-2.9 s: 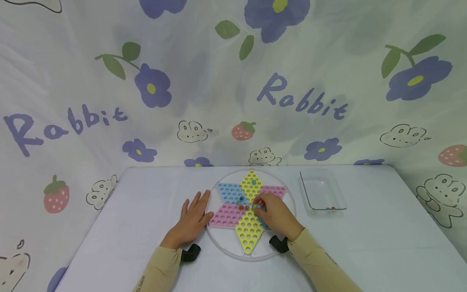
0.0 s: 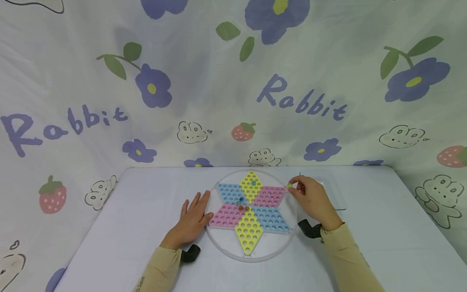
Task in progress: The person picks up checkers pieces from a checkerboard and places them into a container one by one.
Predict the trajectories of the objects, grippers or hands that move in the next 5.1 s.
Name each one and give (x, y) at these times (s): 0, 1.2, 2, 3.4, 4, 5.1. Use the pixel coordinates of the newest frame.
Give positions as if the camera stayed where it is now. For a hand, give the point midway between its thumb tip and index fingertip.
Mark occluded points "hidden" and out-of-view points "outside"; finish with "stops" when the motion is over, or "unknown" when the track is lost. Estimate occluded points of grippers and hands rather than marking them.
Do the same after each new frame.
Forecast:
yellow-green marble: (290, 186) (306, 183) (309, 186) (331, 205) stops
right hand: (284, 188) (300, 184) (303, 188) (282, 191) (270, 196) (247, 204)

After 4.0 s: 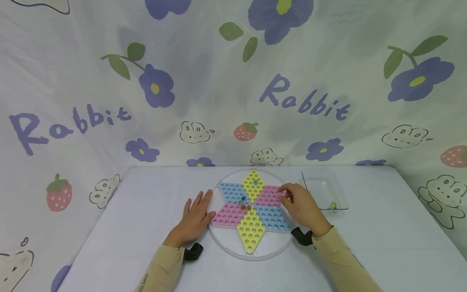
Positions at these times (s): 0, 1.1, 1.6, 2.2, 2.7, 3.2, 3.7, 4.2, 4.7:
clear glass marble: (250, 208) (250, 208) (250, 208) (249, 206) (249, 207) (249, 207) (249, 205) (252, 202) (262, 194)
right hand: (272, 196) (250, 203) (242, 205) (241, 208) (241, 210) (241, 210) (242, 209) (245, 204) (254, 197)

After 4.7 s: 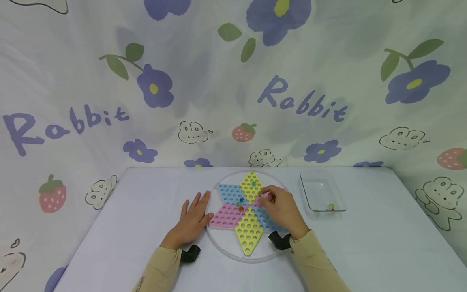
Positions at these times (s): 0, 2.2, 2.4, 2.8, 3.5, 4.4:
clear glass marble: (260, 195) (302, 183) (303, 184) (305, 184) (306, 185) hidden
right hand: (252, 198) (295, 184) (296, 184) (299, 185) (301, 186) (284, 187)

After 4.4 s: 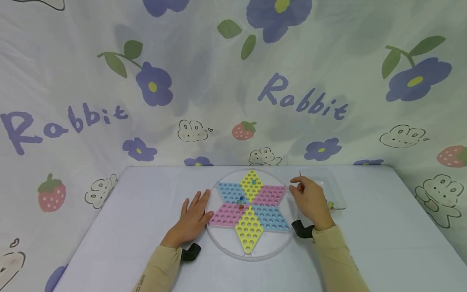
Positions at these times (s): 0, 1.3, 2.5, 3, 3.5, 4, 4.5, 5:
right hand: (284, 185) (254, 196) (233, 205) (232, 208) (232, 210) (232, 210) (236, 210) (241, 206)

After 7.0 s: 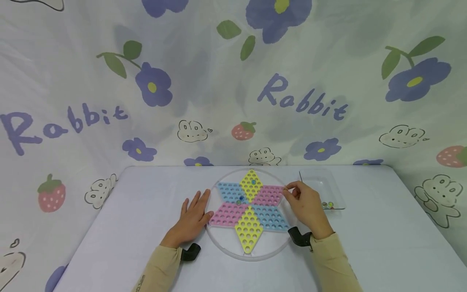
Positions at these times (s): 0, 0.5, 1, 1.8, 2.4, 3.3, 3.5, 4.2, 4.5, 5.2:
red marble: (285, 189) (294, 187) (304, 185) (308, 189) (314, 190) (325, 191) stops
right hand: (279, 191) (288, 188) (298, 187) (303, 191) (302, 190) (286, 189) (283, 189) (264, 190) (259, 190) (245, 191)

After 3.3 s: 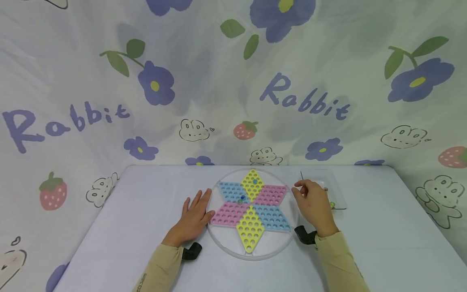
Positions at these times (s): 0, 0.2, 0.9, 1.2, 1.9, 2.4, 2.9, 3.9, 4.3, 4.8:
right hand: (288, 189) (285, 189) (266, 189) (260, 189) (247, 191) (239, 192) (234, 194) (234, 200) (235, 199) (237, 196)

